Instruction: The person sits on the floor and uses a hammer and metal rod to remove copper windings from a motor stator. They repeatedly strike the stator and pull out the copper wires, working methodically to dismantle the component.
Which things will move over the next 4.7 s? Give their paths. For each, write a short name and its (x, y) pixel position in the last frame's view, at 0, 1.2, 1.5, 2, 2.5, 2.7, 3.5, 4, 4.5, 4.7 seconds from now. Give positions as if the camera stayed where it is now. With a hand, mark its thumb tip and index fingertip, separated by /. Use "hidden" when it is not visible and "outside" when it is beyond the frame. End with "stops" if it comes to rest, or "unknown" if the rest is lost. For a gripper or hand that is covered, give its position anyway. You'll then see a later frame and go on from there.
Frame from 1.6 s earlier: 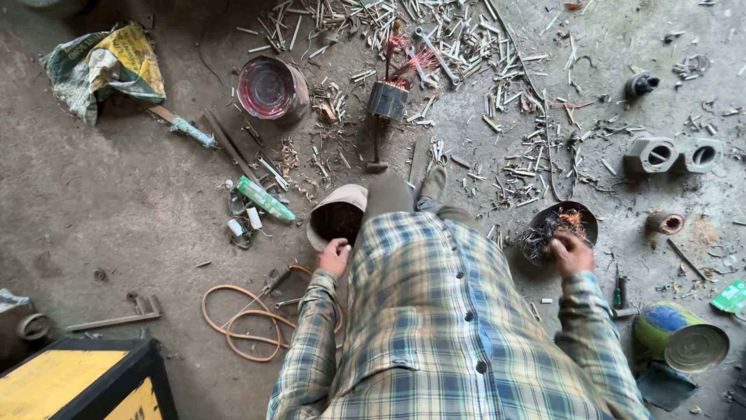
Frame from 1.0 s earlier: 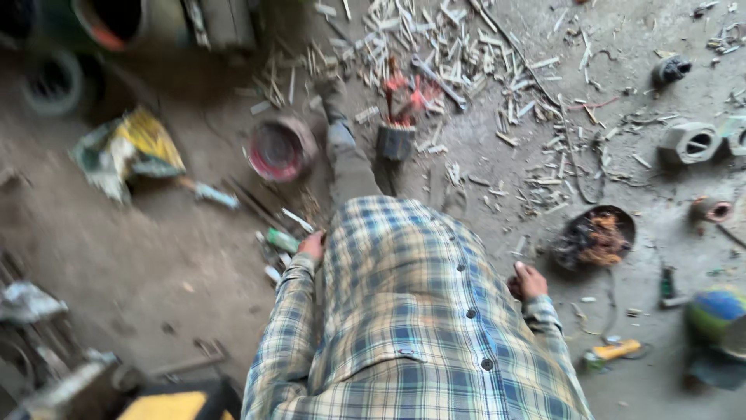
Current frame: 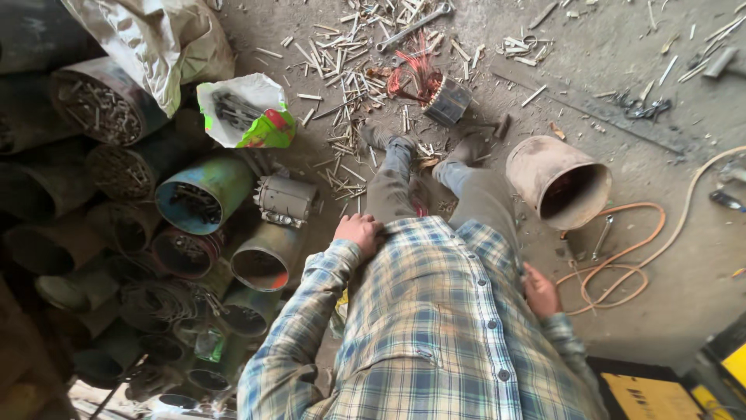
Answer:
left hand: (381, 242)/(381, 228) (461, 168)/(456, 166) (453, 173)/(452, 171) (435, 189)/(433, 183) (414, 130)/(410, 123) (407, 111)/(404, 106) (413, 88)/(397, 94) (413, 108)/(406, 110) (412, 110)/(403, 111) (407, 107)/(400, 105)
right hand: (517, 269)/(517, 252) (481, 125)/(482, 119) (477, 138)/(479, 130) (461, 198)/(466, 194) (474, 218)/(489, 209) (469, 165)/(487, 151) (427, 111)/(439, 90) (434, 115)/(441, 86) stops

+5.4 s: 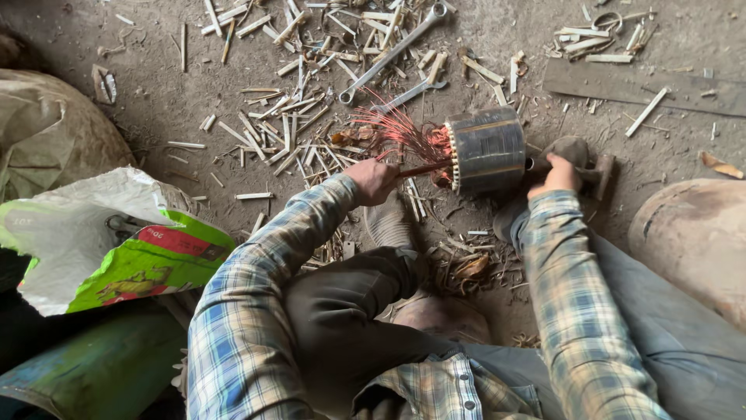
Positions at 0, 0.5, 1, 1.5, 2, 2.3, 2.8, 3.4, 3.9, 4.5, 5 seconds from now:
motor stator with copper windings: (481, 152) (480, 138) (476, 133) (479, 143) (482, 148) (482, 143) (481, 144) (482, 140) (476, 140) (478, 138) (470, 130)
hammer: (577, 175) (643, 197) (686, 277) (629, 226) (495, 176) (682, 242) (596, 181) (467, 160) (408, 192) (593, 184) (612, 181)
left hand: (399, 179)/(387, 186) (397, 169)/(396, 167) (391, 166)/(395, 150) (398, 175)/(387, 179) (393, 177)/(386, 184) (400, 176)/(383, 183) (386, 177)/(378, 183) (388, 184)/(376, 193) (377, 189)/(373, 190) (370, 160)/(346, 155) (407, 174)/(393, 169)
right hand: (557, 145)/(558, 160) (582, 219)/(616, 199) (627, 264)/(687, 246) (605, 217)/(651, 204) (477, 199)/(491, 189) (667, 218)/(673, 216) (575, 174)/(578, 174) (453, 188)/(459, 191) (416, 209)/(425, 201) (561, 177)/(576, 175) (576, 185)/(617, 157)

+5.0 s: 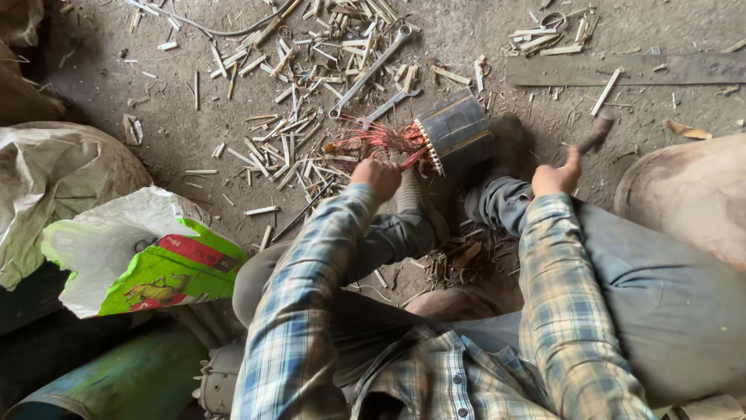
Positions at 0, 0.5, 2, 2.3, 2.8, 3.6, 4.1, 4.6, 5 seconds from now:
hammer: (579, 152) (556, 147) stops
left hand: (394, 173)/(382, 170) (399, 190)/(386, 189) (406, 183)/(397, 180) (405, 170)/(399, 175) (403, 179)/(400, 176) (391, 178)/(377, 181) (317, 133)/(312, 127) (313, 190)/(315, 188) (322, 181)/(320, 188)
right hand: (550, 163)/(582, 131) (461, 156)/(501, 112) (434, 174)/(462, 114) (430, 170)/(464, 114) (430, 171)/(465, 114) (456, 174)/(492, 122) (463, 160)/(480, 126) (397, 187)/(385, 170) (384, 184)/(386, 171)

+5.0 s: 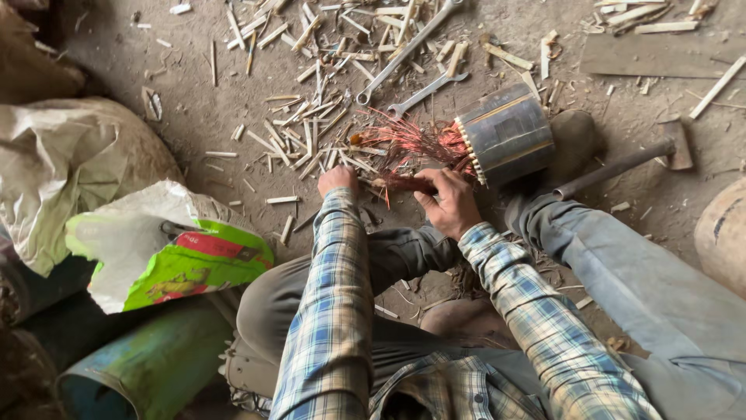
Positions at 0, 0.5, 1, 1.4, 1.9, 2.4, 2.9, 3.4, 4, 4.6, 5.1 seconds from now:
motor stator with copper windings: (502, 138) (500, 141) (498, 153) (496, 164) (505, 134) (495, 138) (497, 130) (502, 140) (502, 136) (500, 136) (500, 129)
thin metal rod: (308, 220) (318, 216) (344, 204) (630, 211) (513, 179) (465, 165) (475, 155) (528, 182) (545, 184) (553, 175) (527, 197)
left hand: (347, 171)/(345, 177) (313, 144)/(309, 120) (507, 211)/(482, 202) (450, 191)/(450, 169) (431, 180)/(421, 181) (430, 165)/(415, 175) (441, 157)/(433, 159) (448, 171)/(430, 167) (431, 171)/(418, 171) (446, 195)/(430, 187) (431, 189)/(437, 171)
right hand: (414, 192)/(418, 177) (469, 168)/(481, 130) (504, 219)/(508, 165) (634, 224)/(631, 200) (552, 171)/(551, 171) (488, 160)/(517, 145) (501, 161)/(520, 154) (587, 166)/(581, 165) (588, 174)/(583, 170) (584, 172)/(576, 165) (548, 187)/(550, 177)

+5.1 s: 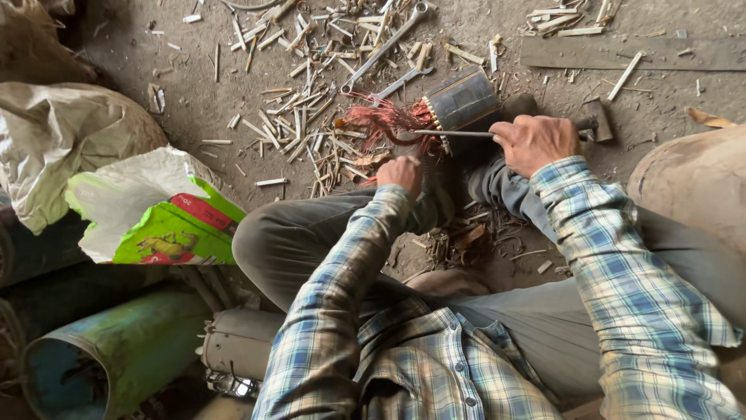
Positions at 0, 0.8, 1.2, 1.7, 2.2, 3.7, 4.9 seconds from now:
thin metal rod: (476, 134) (462, 143) (436, 142) (437, 153) (447, 149) (422, 112) (469, 131)
left hand: (405, 165)/(410, 151) (421, 176)/(416, 180) (406, 154)/(408, 152) (408, 156)/(407, 165) (434, 157)/(453, 165) (428, 148)/(425, 147) (441, 161)/(438, 149)
right hand: (497, 141)/(498, 134) (484, 139)/(469, 142) (444, 142)/(454, 138) (447, 148)/(454, 146) (453, 150)/(459, 151) (452, 171)/(443, 146) (437, 140)/(432, 122)

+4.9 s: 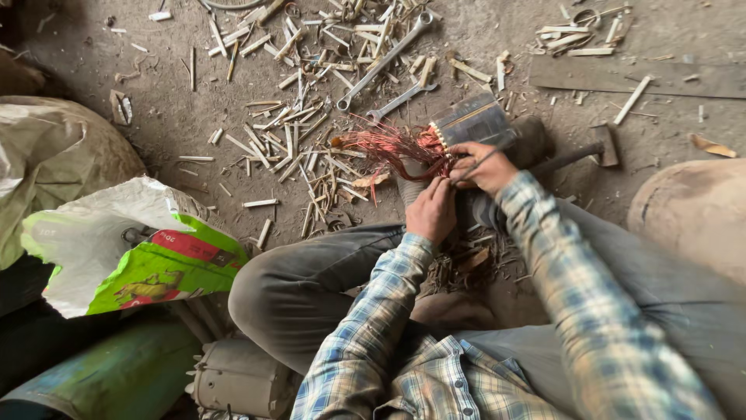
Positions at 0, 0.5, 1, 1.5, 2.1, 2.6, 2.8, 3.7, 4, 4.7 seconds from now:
thin metal rod: (480, 161) (483, 166) (511, 163) (516, 159) (495, 168) (489, 168) (475, 148) (494, 166) (491, 173) (472, 183)
left hand: (451, 191)/(448, 178) (437, 194)/(442, 179) (460, 174)/(481, 161) (450, 135)/(472, 130) (427, 206)/(429, 183) (437, 197)/(437, 171) (436, 193)/(436, 183) (447, 184)/(456, 184) (448, 186)/(458, 181) (442, 191)/(448, 184)
right hand: (448, 169)/(440, 148) (452, 157)/(465, 132) (497, 150)/(501, 130) (495, 145)/(504, 126) (500, 153)/(507, 136) (491, 154)/(505, 128) (475, 141)/(482, 113) (508, 139)/(507, 126) (515, 146)/(516, 136) (458, 179)/(462, 157)

